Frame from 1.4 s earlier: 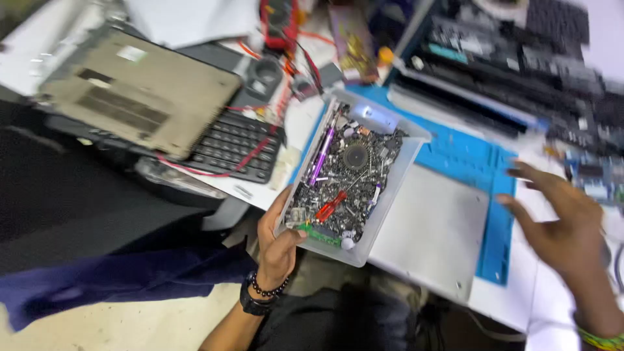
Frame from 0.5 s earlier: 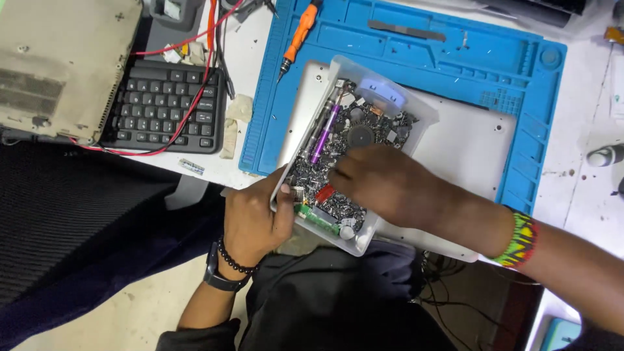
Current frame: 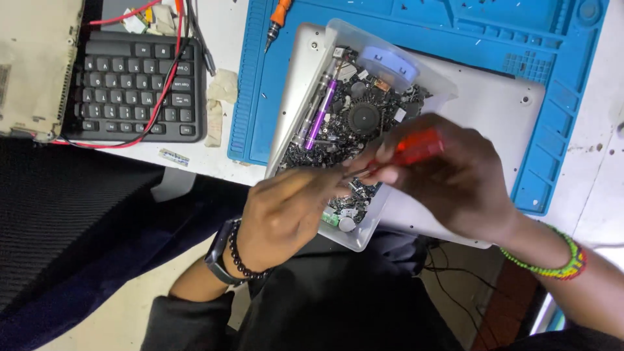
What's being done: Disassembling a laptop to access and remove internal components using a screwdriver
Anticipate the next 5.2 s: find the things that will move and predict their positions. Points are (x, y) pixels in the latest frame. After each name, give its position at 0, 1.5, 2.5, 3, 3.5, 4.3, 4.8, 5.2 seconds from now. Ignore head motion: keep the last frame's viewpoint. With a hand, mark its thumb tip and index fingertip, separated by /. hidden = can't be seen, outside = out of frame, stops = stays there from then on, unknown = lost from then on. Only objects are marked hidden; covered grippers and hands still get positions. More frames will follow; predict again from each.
short red screwdriver: (400, 156) (421, 109) (221, 211) outside outside outside outside (614, 328)
long thin screwdriver with red and clear handle: hidden hidden outside outside (564, 77) outside stops
left hand: (327, 191)/(341, 171) (335, 180)/(343, 178) (272, 221)/(269, 214) (272, 242)/(278, 229) (253, 216)/(267, 232) (442, 237)/(439, 235) (442, 241)/(435, 235) (445, 227)/(440, 234)
right hand: (379, 176)/(383, 161) (402, 121)/(411, 112) (179, 160)/(178, 119) outside outside/(605, 120) (494, 319)/(536, 305) (509, 315)/(520, 300) (498, 292)/(515, 283)

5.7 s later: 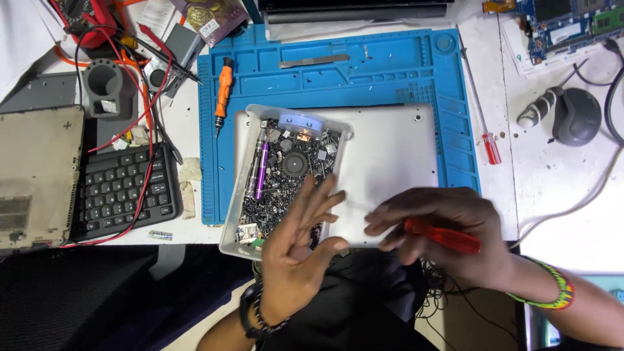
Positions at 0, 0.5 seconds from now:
short red screwdriver: (429, 231) (454, 105)
left hand: (345, 242)/(306, 180) (365, 111)/(370, 81)
right hand: (397, 243)/(379, 216) (440, 111)/(424, 110)

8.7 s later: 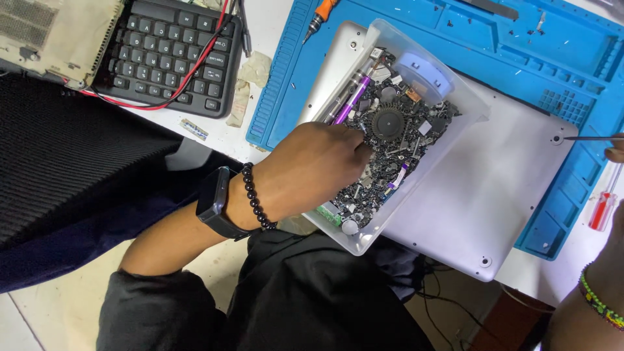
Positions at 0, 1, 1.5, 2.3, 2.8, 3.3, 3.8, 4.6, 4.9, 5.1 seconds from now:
short red screwdriver: hidden (605, 138) (600, 137) (473, 256) (471, 262) (486, 175) (553, 67) (556, 81) (557, 86) (558, 90)
orange screwdriver with black cap: (323, 12) (323, 12) (323, 12) (323, 12) (323, 12) (323, 12) (323, 12) outside outside (370, 193)
left hand: (330, 156)/(342, 165) (330, 154)/(341, 164) (371, 179)/(361, 184) (392, 223)/(397, 210) (401, 234)/(404, 216) (287, 209)/(327, 201) (341, 238)/(344, 233) (258, 257)/(258, 252) (237, 218)/(235, 212) (253, 194)/(237, 194)

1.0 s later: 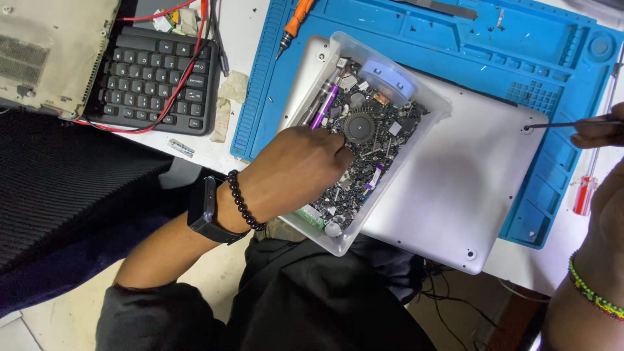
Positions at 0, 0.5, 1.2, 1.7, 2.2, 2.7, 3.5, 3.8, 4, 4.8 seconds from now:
short red screwdriver: (585, 123) (575, 122) (456, 248) (454, 253) (460, 168) (523, 59) (528, 72) (529, 77) stops
orange screwdriver with black cap: (297, 18) (297, 18) (297, 18) (297, 18) (297, 18) (297, 18) (300, 8) outside (338, 187) (425, 212)
left hand: (314, 160)/(324, 169) (348, 180)/(339, 185) (361, 218)/(366, 206) (372, 228)/(373, 211) (275, 216)/(312, 205) (320, 238)/(324, 234) (242, 261)/(242, 257) (219, 226)/(218, 220) (232, 201)/(215, 202) (246, 271)/(260, 262)
right hand: outside/(610, 110) outside/(607, 114) (451, 286)/(500, 282) (443, 292)/(512, 281) (449, 191)/(468, 189) (553, 64)/(547, 59) (319, 0)/(297, 2) (328, 9)/outside (369, 193)/(365, 162) (441, 190)/(424, 185)

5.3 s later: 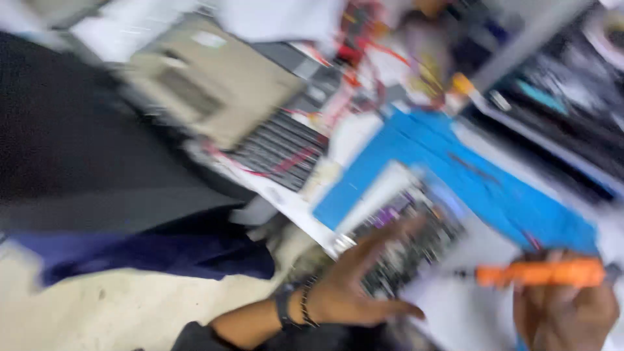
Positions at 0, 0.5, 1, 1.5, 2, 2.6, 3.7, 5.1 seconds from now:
orange screwdriver with black cap: (538, 274) outside (623, 259) (612, 262) outside outside outside outside
left hand: (414, 309)/(411, 227) (433, 334)/(433, 288) (440, 312)/(441, 281) (437, 311)/(437, 282) (448, 291)/(476, 284) (533, 304)/(548, 291) (525, 311)/(534, 307) (471, 291)/(475, 277)
right hand: (562, 283)/(549, 259) (623, 265)/outside (619, 261)/outside (607, 263)/(620, 264) outside outside outside outside

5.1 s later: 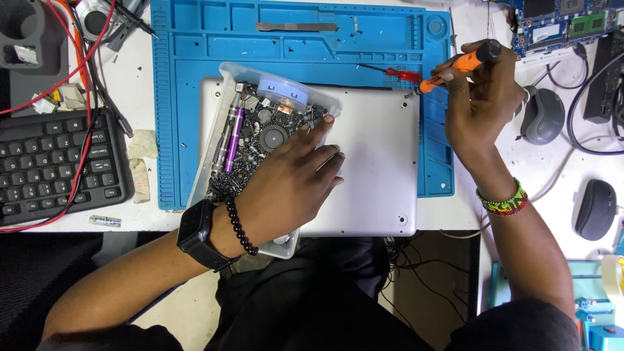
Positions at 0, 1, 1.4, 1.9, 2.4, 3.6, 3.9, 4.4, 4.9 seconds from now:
orange screwdriver with black cap: (456, 69) (455, 59) (445, 108) (438, 155) (450, 156) (458, 74) (456, 75) (455, 78) (456, 81)
left hand: (339, 180)/(335, 163) (339, 178)/(333, 164) (347, 171)/(343, 134) (344, 168)/(345, 152) (341, 167)/(343, 154) (346, 180)/(338, 176) stops
right hand: (452, 61)/(465, 53) (450, 50)/(465, 45) (443, 109)/(469, 94) (439, 163)/(466, 148) (451, 165)/(483, 143) (453, 67)/(470, 58) (448, 71)/(464, 63) (447, 72)/(463, 68) (447, 77)/(465, 70)

